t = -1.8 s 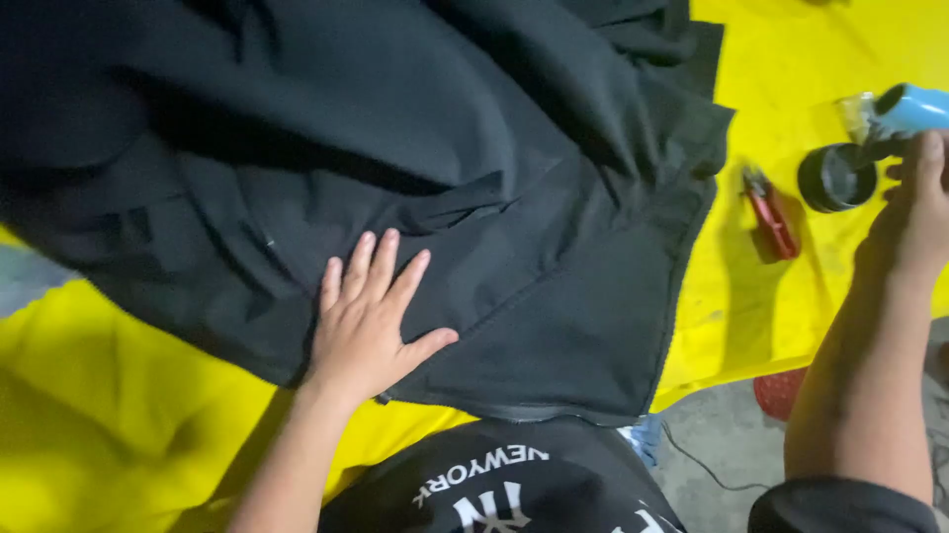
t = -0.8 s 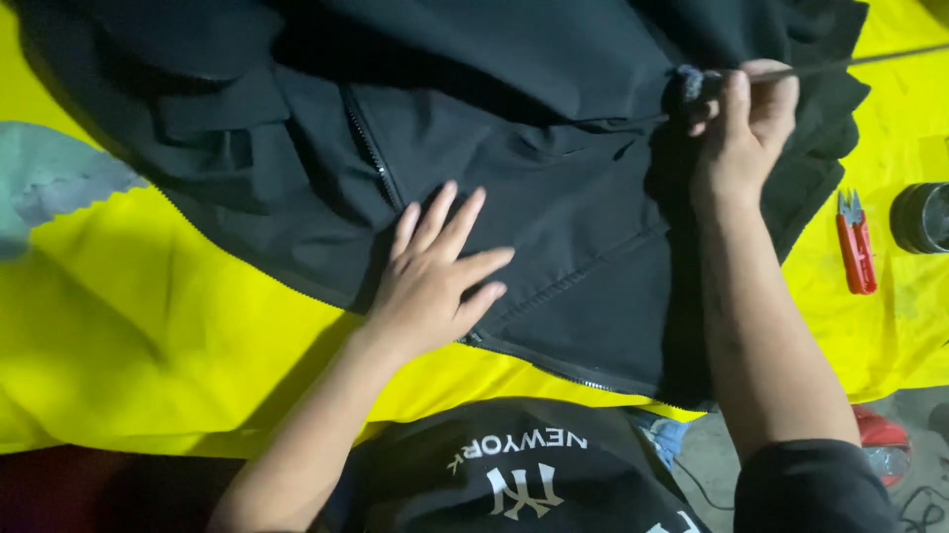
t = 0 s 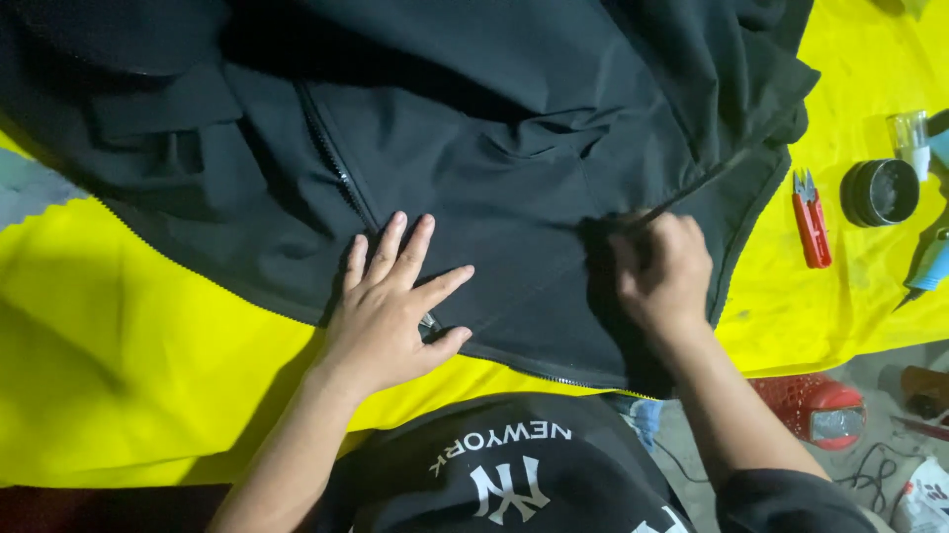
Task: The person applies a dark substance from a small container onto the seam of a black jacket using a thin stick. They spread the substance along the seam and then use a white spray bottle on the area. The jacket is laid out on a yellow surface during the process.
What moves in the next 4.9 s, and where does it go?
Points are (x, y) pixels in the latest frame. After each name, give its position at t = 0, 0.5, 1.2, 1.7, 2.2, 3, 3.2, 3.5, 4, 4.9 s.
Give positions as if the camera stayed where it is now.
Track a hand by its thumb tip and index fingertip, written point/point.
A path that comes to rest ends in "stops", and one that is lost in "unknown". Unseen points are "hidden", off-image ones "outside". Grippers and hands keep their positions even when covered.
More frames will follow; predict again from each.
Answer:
thin wooden stick with cloth swab tip: (682, 194) (635, 229) (730, 173) (656, 212) (564, 273) (701, 194) (665, 211) (609, 248) (718, 187) (713, 207)
left hand: (465, 333)/(473, 270) (464, 333)/(470, 267) (466, 333)/(472, 262) (467, 333)/(472, 263) (463, 334)/(471, 265) (467, 332)/(472, 263) (459, 319)/(472, 263) (449, 310)/(468, 267) (475, 317)/(479, 299) (469, 331)/(464, 299)
right hand: (625, 243)/(633, 231) (585, 252)/(588, 243) (639, 224)/(667, 215) (591, 251)/(600, 240) (514, 298)/(519, 288) (640, 236)/(653, 219) (570, 260)/(585, 244) (542, 281)/(549, 273) (673, 217)/(664, 207) (606, 245)/(611, 236)

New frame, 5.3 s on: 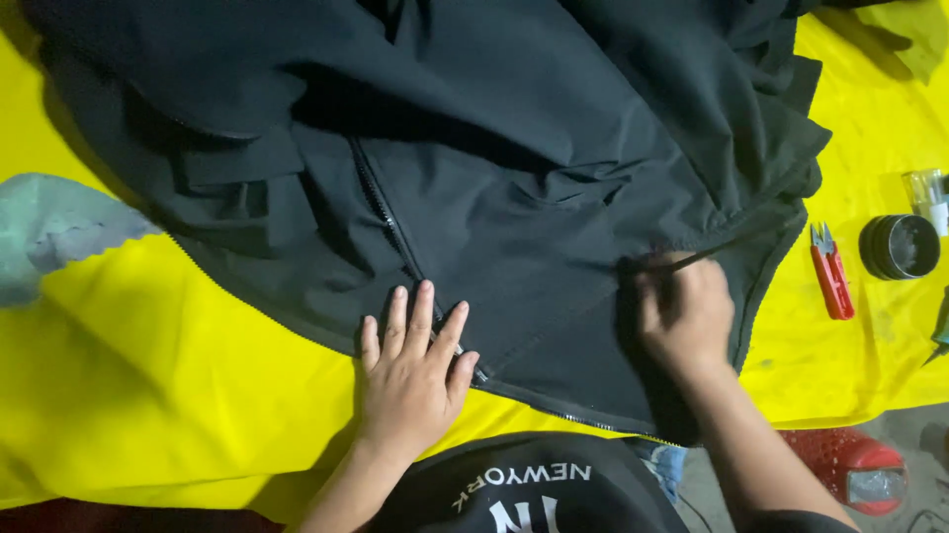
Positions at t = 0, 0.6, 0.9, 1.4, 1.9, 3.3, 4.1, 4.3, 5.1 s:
thin wooden stick with cloth swab tip: (709, 252) (754, 230) (504, 364) (548, 321) (813, 229) (793, 202) (603, 265) (730, 207) (752, 224)
left hand: (478, 358)/(466, 305) (478, 361)/(466, 308) (482, 370)/(464, 306) (487, 369)/(467, 303) (494, 382)/(489, 344) (532, 318)/(549, 297) (514, 325)/(546, 321) (514, 324)/(551, 316) (518, 324)/(551, 313)
right hand: (649, 284)/(658, 266) (665, 267)/(686, 271) (508, 358)/(509, 346) (505, 345)/(512, 337) (679, 260)/(687, 254) (687, 257)/(701, 255) (556, 310)/(574, 308) (656, 269)/(678, 270) (678, 253)/(703, 254)

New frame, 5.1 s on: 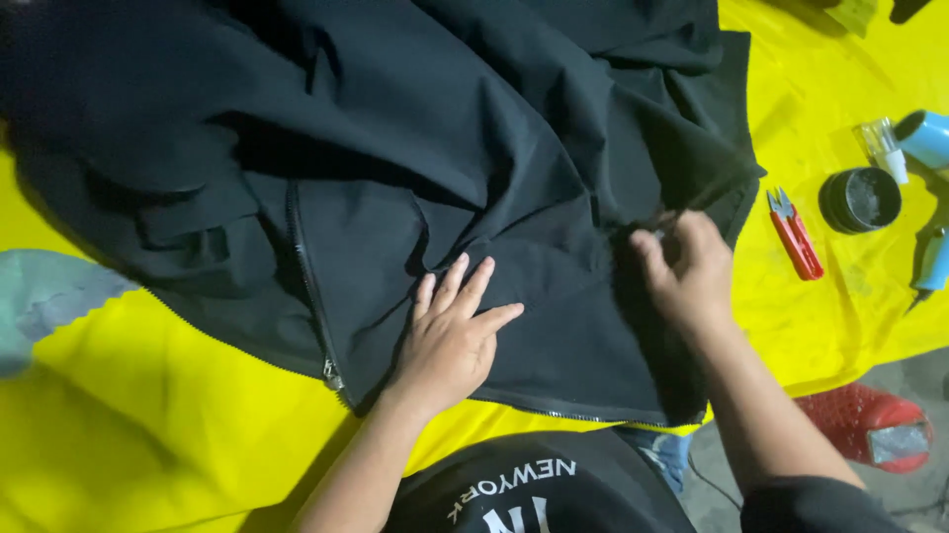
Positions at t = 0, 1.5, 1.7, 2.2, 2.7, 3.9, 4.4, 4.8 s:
thin wooden stick with cloth swab tip: (700, 200) (673, 218) (774, 237) outside outside (937, 201) (610, 254) (544, 293)
left hand: (489, 328)/(521, 312) (496, 333)/(517, 303) (492, 352)/(493, 304) (333, 401)/(297, 354) (342, 397)/(308, 353) (332, 357)/(329, 358) (506, 313)/(507, 277) (496, 317)/(506, 277)
right hand: (635, 237)/(660, 235) (622, 265)/(635, 264) (729, 240)/(719, 241) (881, 210)/(878, 191) (906, 188)/(905, 179) (882, 183)/(860, 188) (582, 276)/(592, 265) (511, 316)/(524, 315)

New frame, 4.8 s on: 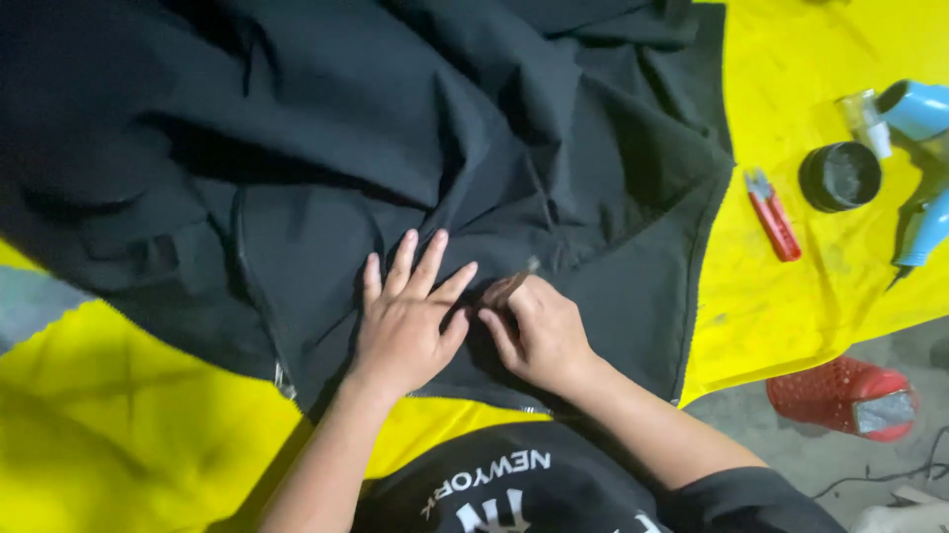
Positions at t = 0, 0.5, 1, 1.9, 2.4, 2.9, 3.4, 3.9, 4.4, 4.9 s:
thin wooden stick with cloth swab tip: (512, 286) (590, 244) (650, 212) (535, 295) (601, 250) (716, 176) (707, 188) (767, 176) (746, 146) (742, 159)
left hand: (465, 312)/(475, 270) (470, 310)/(474, 269) (468, 308)/(472, 267) (461, 317)/(467, 272) (419, 324)/(418, 274) (421, 327)/(420, 274) (420, 324)/(417, 276) (433, 368)/(434, 333) (360, 352)/(362, 340) (300, 353)/(310, 331)
right hand: (478, 311)/(492, 309) (514, 285)/(523, 279) (559, 254)/(570, 250) (479, 326)/(489, 321) (492, 306)/(499, 296) (604, 235)/(620, 225) (590, 240)/(608, 224) (687, 237)/(678, 250) (686, 217)/(743, 175) (664, 233)/(731, 172)

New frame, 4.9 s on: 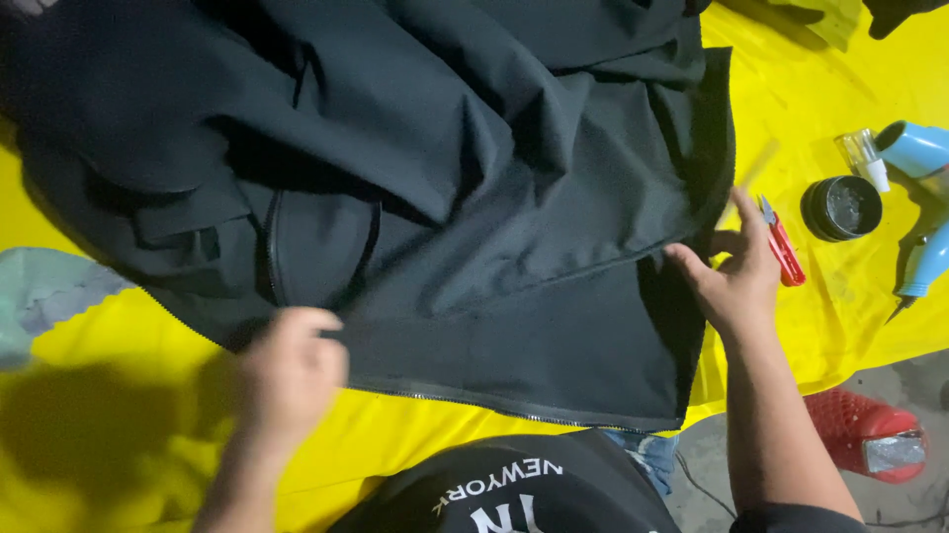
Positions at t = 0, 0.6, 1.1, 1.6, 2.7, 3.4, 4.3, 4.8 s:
thin wooden stick with cloth swab tip: (746, 185) (769, 191) (769, 191) (769, 191) (769, 191) (769, 191) outside (784, 237)
black zippered jacket: (393, 178) (377, 204) (390, 215) (390, 203) (399, 196) stops
left hand: (320, 343)/(331, 322) (41, 442)/(18, 434) (118, 311)/(107, 301) (47, 369)/(70, 329) (521, 305)/(525, 244) (476, 308)/(472, 250) (475, 310)/(469, 252) (451, 286)/(468, 267)
right hand: (670, 247)/(735, 191) (624, 181)/(624, 96) (629, 173)/(623, 187) (742, 186)/(722, 155) (530, 299)/(561, 202) (778, 212)/(775, 227) (892, 198)/(892, 195) (684, 214)/(686, 228)

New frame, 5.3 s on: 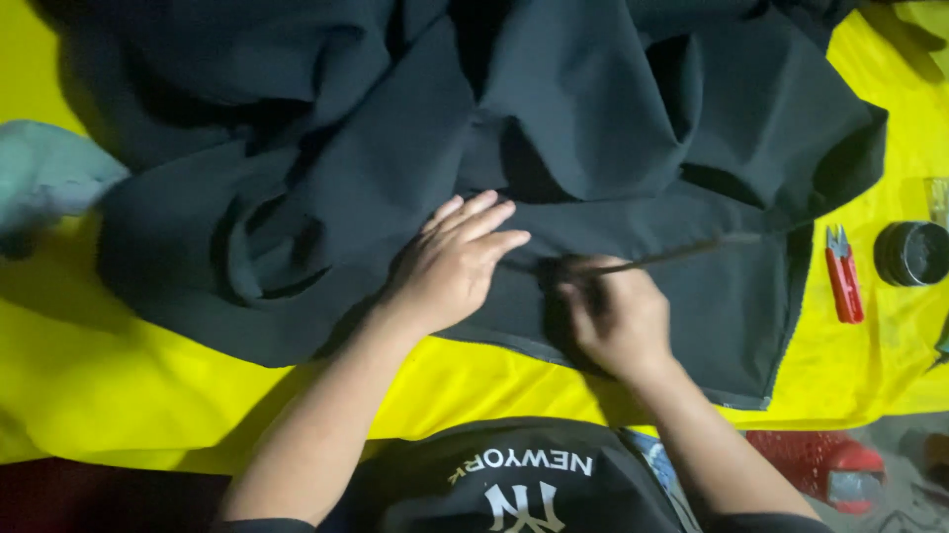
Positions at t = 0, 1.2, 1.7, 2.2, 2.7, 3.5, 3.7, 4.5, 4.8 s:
thin wooden stick with cloth swab tip: (652, 259) (576, 273) (533, 283) (655, 255) (744, 222) (549, 321) (591, 275) (681, 229) (681, 229)
left hand: (503, 249)/(525, 238) (486, 304)/(483, 257) (484, 305)/(483, 254) (488, 305)/(484, 254) (488, 306)/(483, 255) (452, 303)/(464, 248) (457, 300)/(473, 256) (466, 308)/(475, 262) (466, 312)/(473, 265)
right hand: (565, 291)/(576, 272) (532, 300)/(540, 280) (503, 309)/(514, 303) (562, 288)/(572, 279) (640, 269)/(659, 262) (476, 326)/(485, 318) (510, 345)/(516, 335) (877, 246)/(873, 247) outside

